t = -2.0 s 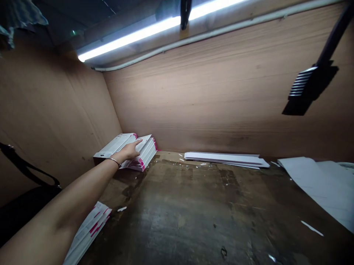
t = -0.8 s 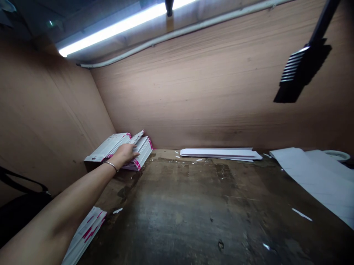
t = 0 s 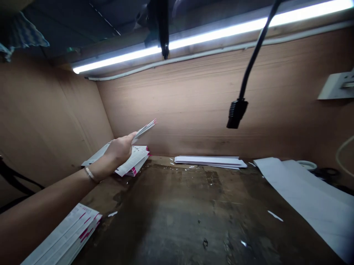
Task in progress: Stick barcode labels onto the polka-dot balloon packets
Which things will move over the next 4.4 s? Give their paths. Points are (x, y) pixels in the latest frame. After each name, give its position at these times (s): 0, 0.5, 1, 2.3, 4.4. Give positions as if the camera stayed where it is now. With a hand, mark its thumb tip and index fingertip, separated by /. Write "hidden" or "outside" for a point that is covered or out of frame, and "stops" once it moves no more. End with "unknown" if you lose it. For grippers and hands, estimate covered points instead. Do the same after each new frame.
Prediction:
stack of pink and white polka-dot balloon packets: (154, 198) outside outside outside (191, 259)

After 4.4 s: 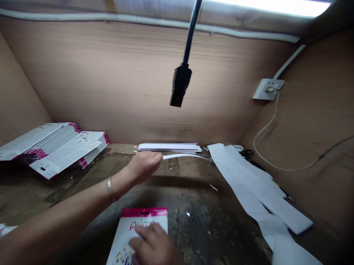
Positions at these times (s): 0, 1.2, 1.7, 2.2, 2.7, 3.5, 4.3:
stack of pink and white polka-dot balloon packets: (138, 241) outside outside outside outside outside outside
white paper strip: (180, 155) outside outside outside outside outside outside
left hand: (158, 161)/(157, 163) outside outside outside outside outside/(130, 252) outside/(109, 257)
right hand: (143, 246)/(135, 244) (156, 235)/(160, 247) (140, 256)/outside (139, 259)/outside outside outside outside/(191, 254)

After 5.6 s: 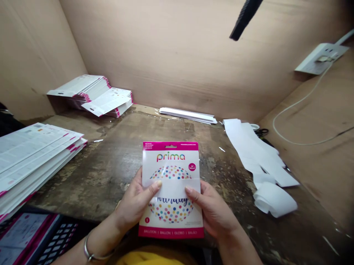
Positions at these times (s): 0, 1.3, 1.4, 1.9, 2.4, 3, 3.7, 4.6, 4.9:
stack of pink and white polka-dot balloon packets: (171, 190) (170, 184) (169, 184) stops
white paper strip: (173, 188) (169, 177) stops
left hand: (161, 179)/(157, 162) (153, 173)/(155, 176) (154, 175)/(156, 179) (155, 173)/(156, 176) (155, 173)/(156, 172) (158, 174)/(157, 176) (157, 185)/(161, 178) unknown
right hand: (187, 186)/(177, 178) (173, 178)/(172, 176) (175, 179)/(172, 178) (155, 205)/(158, 179) (150, 205)/(148, 180) (162, 205)/(160, 183) (161, 203)/(161, 179) unknown

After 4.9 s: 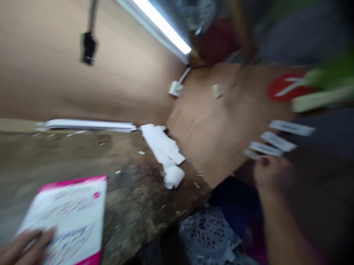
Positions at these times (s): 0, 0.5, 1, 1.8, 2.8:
small white barcode label: (253, 155) (74, 206) (56, 219) (65, 222) (64, 221)
right hand: (263, 159)/(257, 160) (74, 203)/(84, 204) (58, 214)/(72, 212) (73, 216)/(78, 217) (75, 213)/(81, 215)

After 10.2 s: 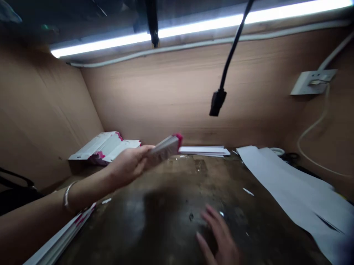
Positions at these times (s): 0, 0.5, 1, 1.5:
stack of pink and white polka-dot balloon packets: (161, 151) (188, 251) outside (177, 260)
left hand: (146, 158)/(155, 148) (170, 235)/(177, 219) outside/(164, 263) (166, 260)/(163, 234)

